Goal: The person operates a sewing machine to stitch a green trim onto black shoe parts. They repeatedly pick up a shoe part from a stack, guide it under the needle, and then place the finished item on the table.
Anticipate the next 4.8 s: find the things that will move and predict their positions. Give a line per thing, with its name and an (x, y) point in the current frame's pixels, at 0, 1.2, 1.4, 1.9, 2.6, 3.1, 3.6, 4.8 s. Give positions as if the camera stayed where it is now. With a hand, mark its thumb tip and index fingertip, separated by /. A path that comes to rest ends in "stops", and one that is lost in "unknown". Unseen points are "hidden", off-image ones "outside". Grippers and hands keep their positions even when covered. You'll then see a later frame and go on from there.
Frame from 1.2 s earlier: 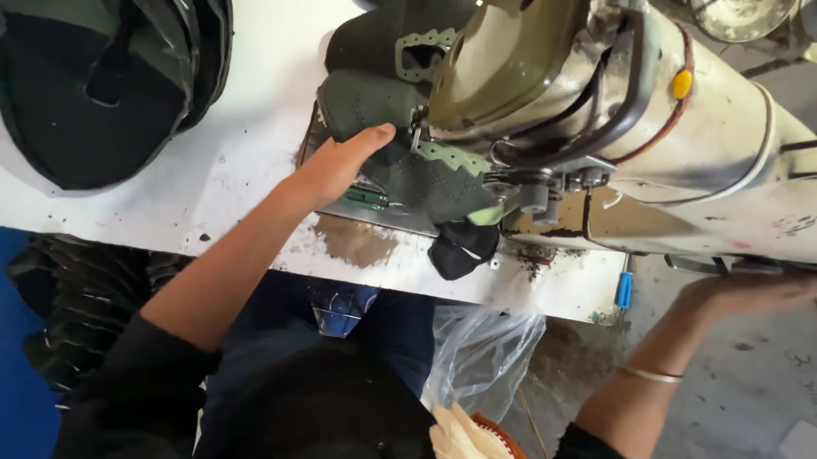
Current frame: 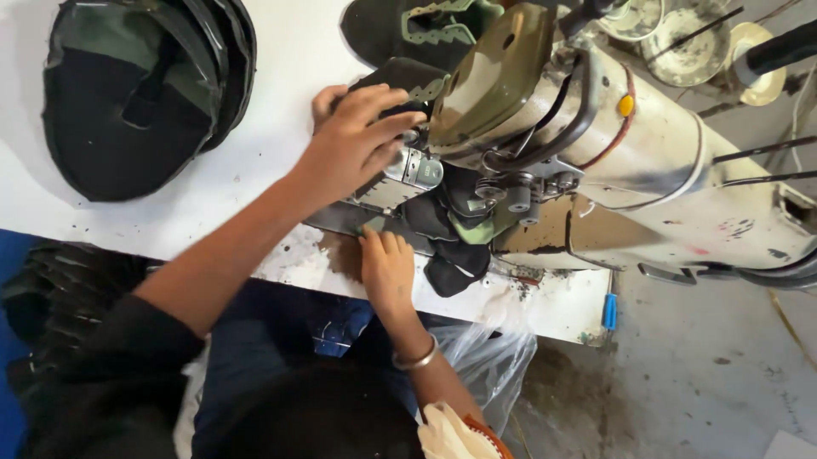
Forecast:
black shoe upper with green trim: (398, 92) (375, 116) (375, 116) (375, 116) (375, 116) (375, 116) (375, 116) hidden
green thread snips: (373, 226) (459, 192) (442, 187) (443, 255) (405, 236) stops
small metal bobbin case: hidden (350, 190) (370, 176) (357, 202) (344, 226) (349, 226) (450, 297) hidden
left hand: (395, 156)/(409, 128) (362, 191)/(350, 178) (380, 179)/(370, 162) (395, 189)/(391, 164) (355, 231)/(350, 218) (357, 231)/(353, 216) (445, 295)/(453, 296) (332, 251)/(346, 243)
right hand: (364, 244)/(367, 230) (454, 192)/(474, 191) (428, 185)/(451, 186) (422, 245)/(450, 238) (606, 248)/(603, 238) (603, 263)/(603, 268) (434, 316)/(437, 309) (584, 255)/(585, 258)

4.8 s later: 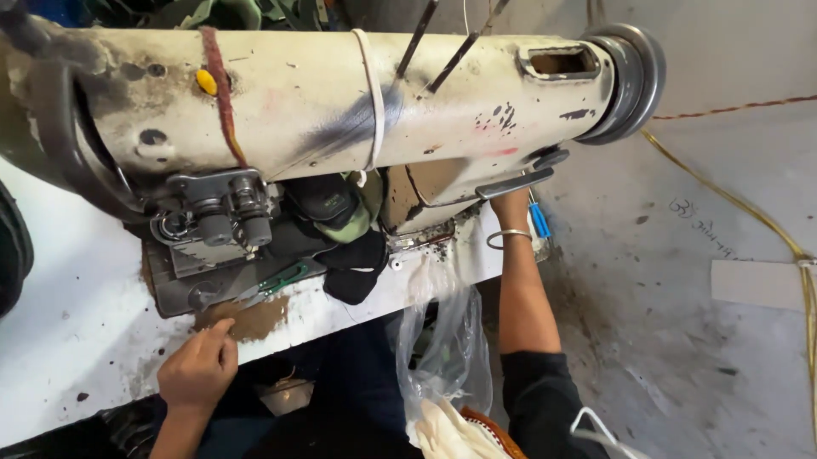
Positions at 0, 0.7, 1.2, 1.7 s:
left hand: (220, 336)/(228, 322) (261, 422)/(277, 421) unknown
right hand: (491, 182)/(494, 183) (470, 238)/(459, 238) (503, 177)/(506, 182) (493, 170)/(492, 167)

